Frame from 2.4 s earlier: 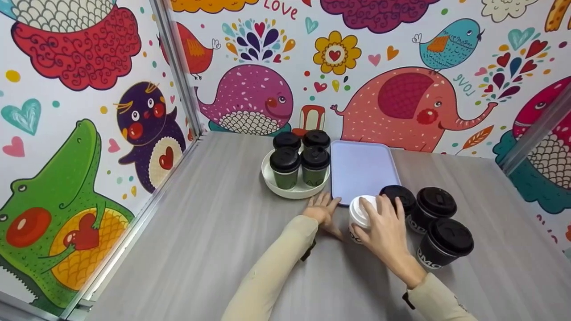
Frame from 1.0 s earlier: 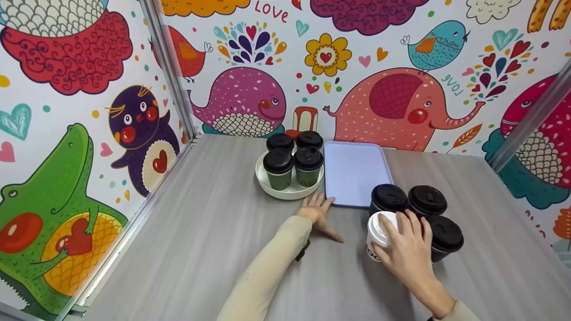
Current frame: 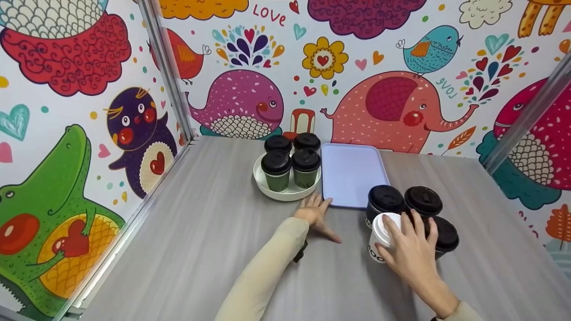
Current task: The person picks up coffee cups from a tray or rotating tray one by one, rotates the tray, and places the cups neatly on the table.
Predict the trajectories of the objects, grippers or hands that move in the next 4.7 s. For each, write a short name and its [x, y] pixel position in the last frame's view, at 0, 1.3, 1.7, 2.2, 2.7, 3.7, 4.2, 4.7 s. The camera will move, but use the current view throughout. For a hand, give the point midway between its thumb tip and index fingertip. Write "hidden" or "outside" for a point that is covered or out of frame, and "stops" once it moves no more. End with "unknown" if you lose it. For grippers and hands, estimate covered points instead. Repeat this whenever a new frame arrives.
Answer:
green cup with black lid: [305, 169] [305, 169] [304, 167] [306, 166] [321, 175] [337, 198] [340, 200] [342, 201]
left hand: [335, 223] [269, 195] [269, 194] [270, 194] [269, 195] [272, 198] [274, 199] [277, 201]
right hand: [380, 235] [309, 180] [302, 166] [308, 164] [323, 175] [339, 197] stops

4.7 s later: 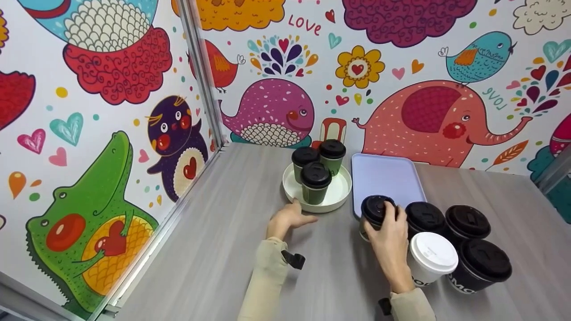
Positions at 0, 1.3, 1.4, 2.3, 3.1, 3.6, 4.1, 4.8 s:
green cup with black lid: [315, 183] [315, 182] [315, 181] [316, 181] [314, 188] [316, 193] [316, 195] [317, 199]
left hand: [305, 212] [300, 209] [300, 208] [299, 209] [296, 210] [293, 210] stops
right hand: [375, 216] [318, 184] [317, 181] [313, 176] [312, 182] [314, 188] [315, 190] [315, 194]

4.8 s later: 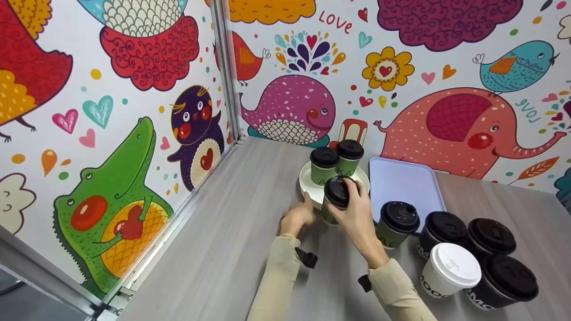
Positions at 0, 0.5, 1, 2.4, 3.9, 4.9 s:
green cup with black lid: [336, 200] [339, 203] [343, 208] [352, 217] [382, 230] [387, 227]
right hand: [335, 195] [337, 198] [341, 203] [353, 212] [383, 218] [388, 223]

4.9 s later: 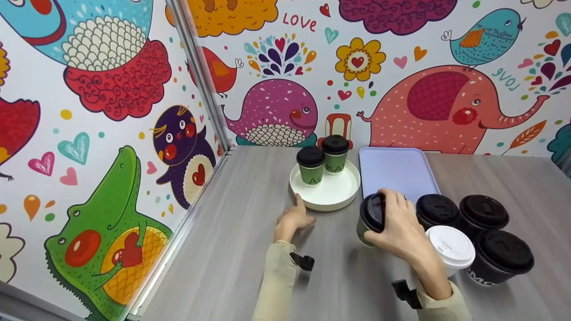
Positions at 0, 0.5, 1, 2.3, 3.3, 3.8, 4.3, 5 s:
green cup with black lid: [375, 219] [371, 229] [369, 231] [370, 234] [385, 242] [387, 245] stops
green cup with black lid: [335, 153] [335, 153] [335, 153] [319, 149] [317, 149] [313, 148] [308, 150] [307, 152]
left hand: [305, 210] [305, 210] [305, 211] [317, 214] [318, 215] [324, 217] [329, 218] [332, 219]
right hand: [375, 216] [365, 224] [361, 223] [361, 223] [374, 235] [377, 242] [377, 242] [380, 244]

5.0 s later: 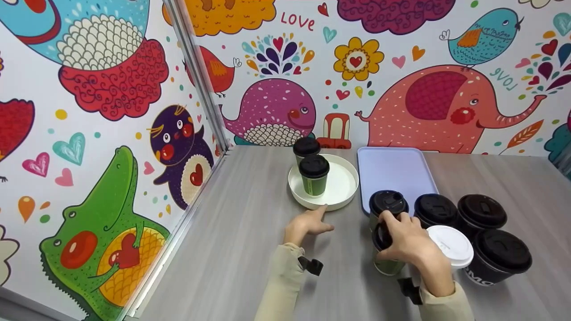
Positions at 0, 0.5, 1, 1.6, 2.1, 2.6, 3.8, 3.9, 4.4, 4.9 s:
green cup with black lid: [305, 152] [305, 152] [305, 152] [305, 152] [305, 152] [305, 152] [304, 152] [302, 154] [297, 163] [298, 164]
left hand: [330, 219] [331, 219] [330, 220] [330, 220] [330, 220] [330, 219] [321, 216] [324, 217] [328, 217] [316, 213]
right hand: [379, 244] [380, 245] [381, 246] [382, 247] [382, 246] [381, 245] [368, 224] [365, 224] [352, 225] [341, 219]

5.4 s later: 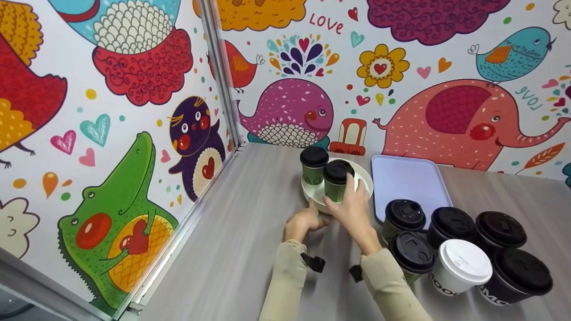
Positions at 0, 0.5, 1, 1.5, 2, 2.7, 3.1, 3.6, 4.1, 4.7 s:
green cup with black lid: [337, 180] [336, 180] [335, 180] [333, 181] [328, 182] [329, 182] [327, 183] [325, 189] [324, 195] [325, 204]
right hand: [337, 190] [330, 171] [330, 173] [327, 175] [322, 176] [323, 176] [322, 175] [320, 180] [317, 188] [319, 196]

